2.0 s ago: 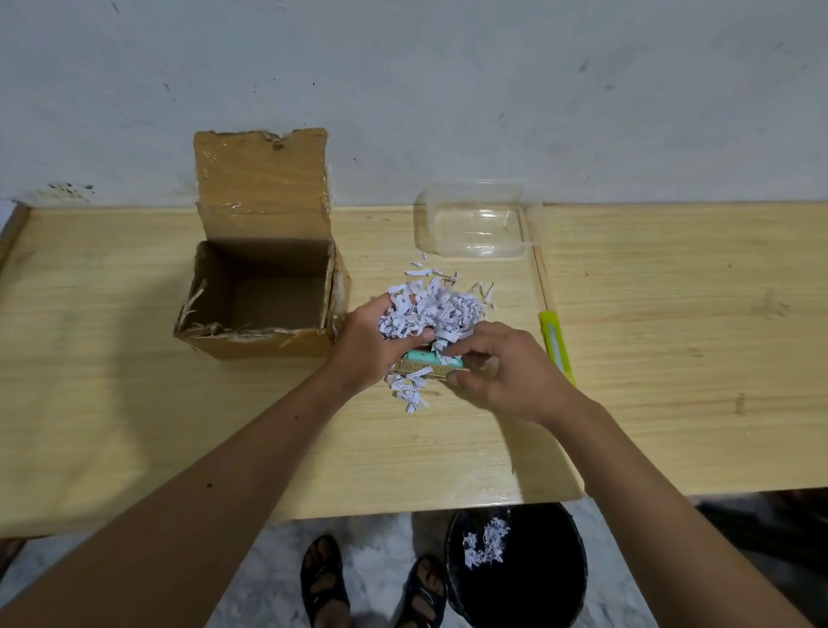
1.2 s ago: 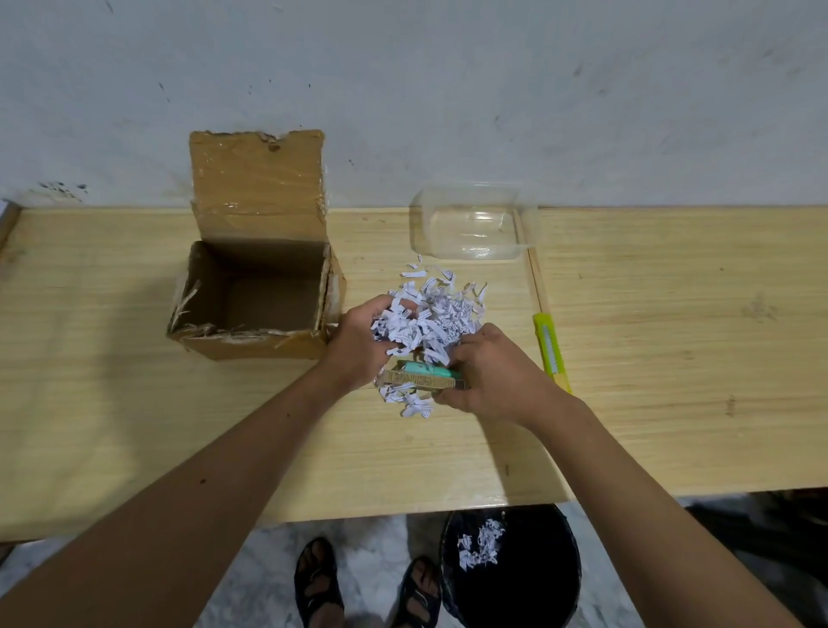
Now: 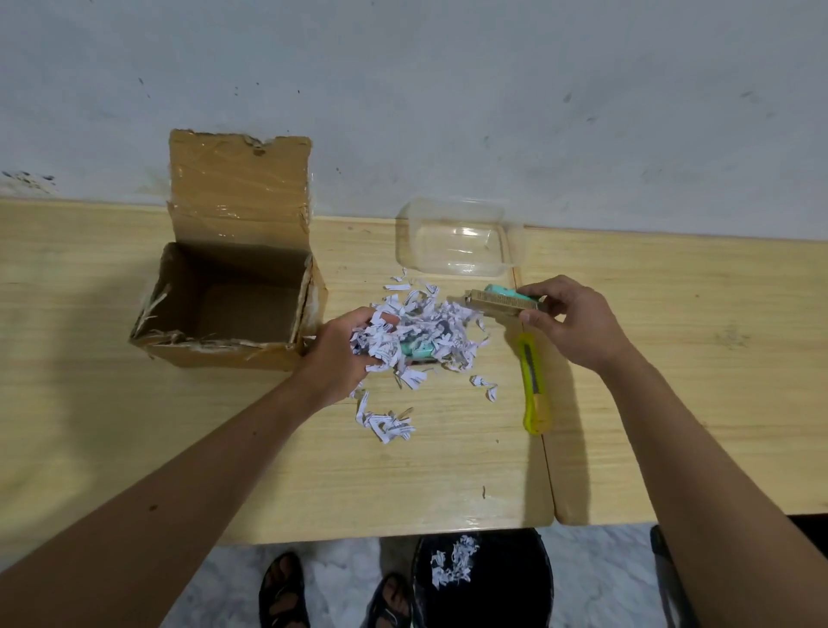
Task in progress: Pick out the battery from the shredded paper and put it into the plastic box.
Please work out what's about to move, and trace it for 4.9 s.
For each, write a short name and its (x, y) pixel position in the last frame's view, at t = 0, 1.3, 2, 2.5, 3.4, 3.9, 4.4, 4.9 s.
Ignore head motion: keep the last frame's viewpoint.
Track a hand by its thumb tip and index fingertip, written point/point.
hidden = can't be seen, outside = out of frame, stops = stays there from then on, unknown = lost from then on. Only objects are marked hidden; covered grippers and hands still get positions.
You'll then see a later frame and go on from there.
teal battery pack on red-brown card: (419, 351) (420, 353) (410, 381) (472, 354) (520, 310) stops
pile of white shredded paper: (417, 331) (416, 324) (417, 324) (416, 326) (417, 341) (413, 341) (410, 346) (401, 372)
left hand: (376, 361)/(393, 324) (379, 363)/(393, 325) (379, 351)/(392, 325) (379, 344)/(392, 322) (391, 351)/(394, 317) (382, 313)/(399, 322) (404, 371)/(385, 319) (394, 453)/(370, 324)
right hand: (524, 317)/(518, 293) (439, 371)/(432, 344) (425, 400)/(411, 361) (494, 375)/(490, 336) (533, 326)/(537, 292) (427, 355)/(444, 298) (408, 374)/(428, 290) (405, 419)/(403, 316)

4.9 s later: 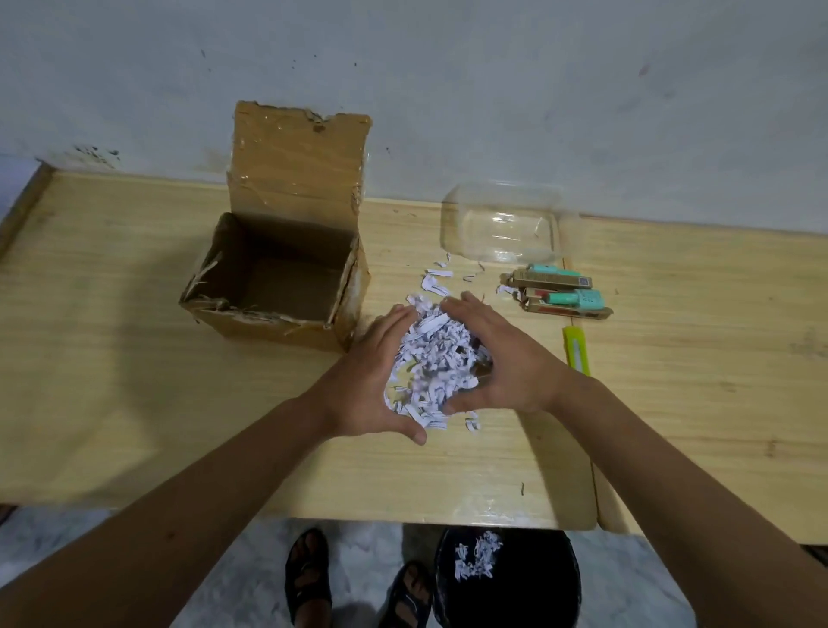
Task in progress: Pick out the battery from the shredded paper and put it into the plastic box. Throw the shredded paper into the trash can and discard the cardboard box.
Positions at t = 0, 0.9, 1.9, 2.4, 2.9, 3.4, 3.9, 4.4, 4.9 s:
pile of white shredded paper: (435, 361) (441, 369) (594, 564) (523, 570) (488, 555) stops
left hand: (431, 440)/(413, 309) (419, 392)/(432, 339) outside outside/(636, 620) outside/(625, 590) (525, 492)/(523, 411) (428, 400)/(414, 342) stops
right hand: (444, 406)/(446, 302) (442, 399)/(448, 353) outside outside outside (572, 567)/(600, 528) (460, 482)/(481, 433) (500, 519)/(494, 507) outside/(554, 623)

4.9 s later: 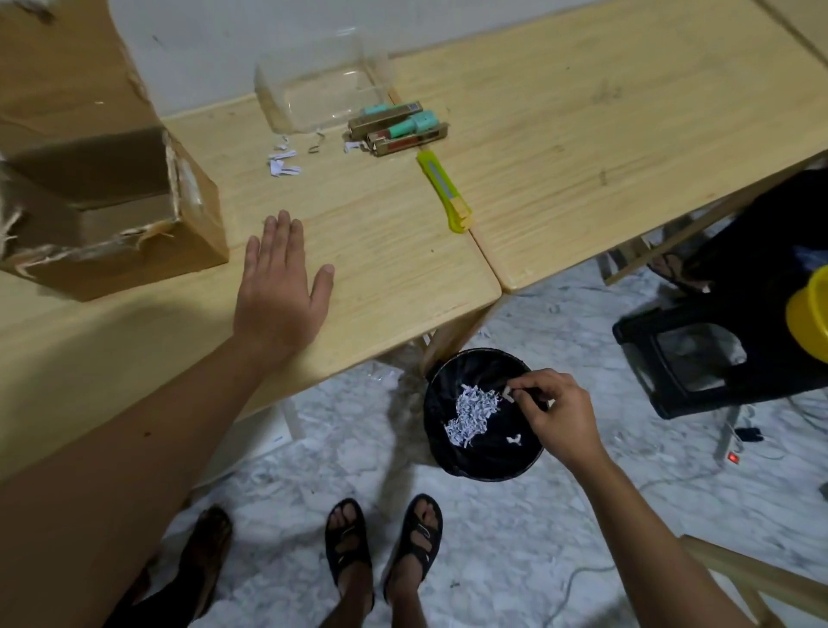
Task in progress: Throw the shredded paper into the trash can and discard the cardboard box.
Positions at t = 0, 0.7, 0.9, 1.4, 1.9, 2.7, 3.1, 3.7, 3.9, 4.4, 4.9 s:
left hand: (325, 267)/(290, 224) (314, 265)/(281, 227) (316, 263)/(285, 223) (315, 260)/(283, 221) (316, 257)/(281, 217) (316, 258)/(283, 218) (315, 260)/(282, 220) (317, 265)/(282, 227) (317, 266)/(282, 225) (316, 267)/(284, 228) (232, 300)/(238, 279)
right hand: (518, 395)/(509, 387) (373, 208)/(374, 175) (332, 181)/(337, 142) (316, 185)/(300, 165) (288, 178)/(282, 137) (296, 173)/(287, 171) (349, 210)/(340, 206) (499, 355)/(496, 352) (510, 393)/(508, 391) (505, 393)/(500, 389) (370, 299)/(359, 278)

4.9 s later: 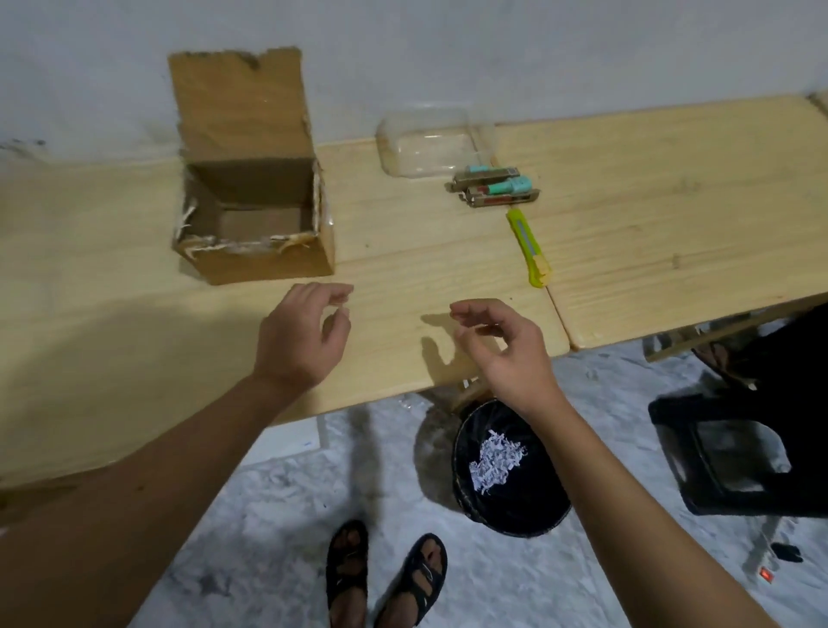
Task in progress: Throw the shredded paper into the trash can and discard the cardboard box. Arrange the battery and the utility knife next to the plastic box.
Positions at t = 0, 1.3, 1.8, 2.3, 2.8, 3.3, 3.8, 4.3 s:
brown cardboard box: (254, 207) (292, 223) (338, 235) (584, 316) (587, 443) (496, 453) stops
left hand: (340, 308)/(347, 292) (195, 170)/(207, 163) (254, 201)/(243, 179) (584, 273)/(560, 240) (627, 430)/(610, 383) (615, 347)/(600, 299) (371, 250)/(349, 230) (365, 259)/(345, 219)
right hand: (460, 331)/(454, 311) (305, 164)/(308, 146) (331, 189)/(365, 164) (691, 314)/(724, 298) (709, 474)/(743, 464) (663, 411)/(692, 385) (506, 218)/(525, 179) (499, 214)/(497, 170)

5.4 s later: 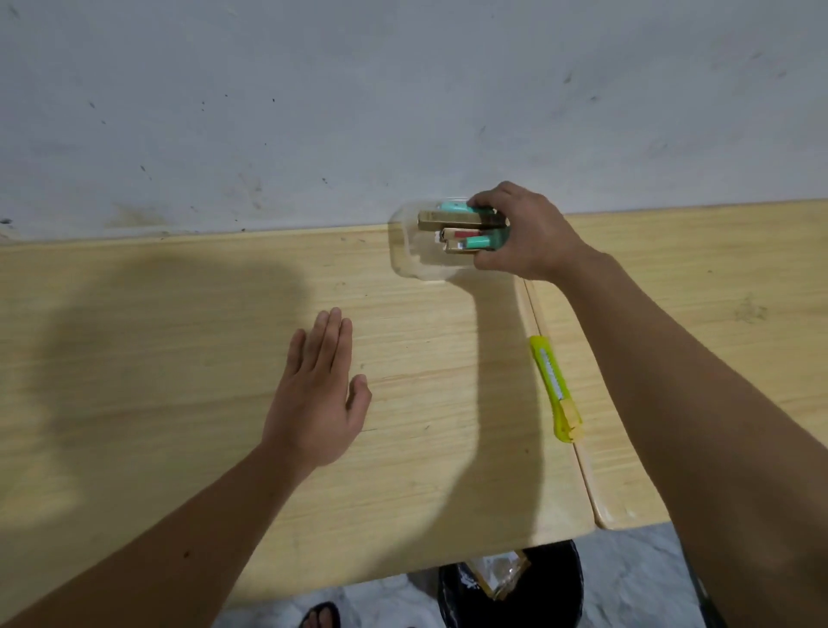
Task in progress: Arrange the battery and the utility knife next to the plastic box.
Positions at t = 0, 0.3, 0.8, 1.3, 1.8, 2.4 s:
teal battery pack on brown card: (459, 216) (438, 235) (439, 244) stops
teal battery pack on red-brown card: (475, 241) (456, 255) (453, 262) (467, 261) stops
yellow-green utility knife: (555, 387) (555, 387) (555, 387) (555, 387) (555, 387) (536, 381)
right hand: (476, 262)/(473, 210) (450, 267)/(451, 226) (459, 255)/(458, 224) (475, 277)/(484, 255) (525, 344)/(541, 314) (533, 426)/(554, 378)

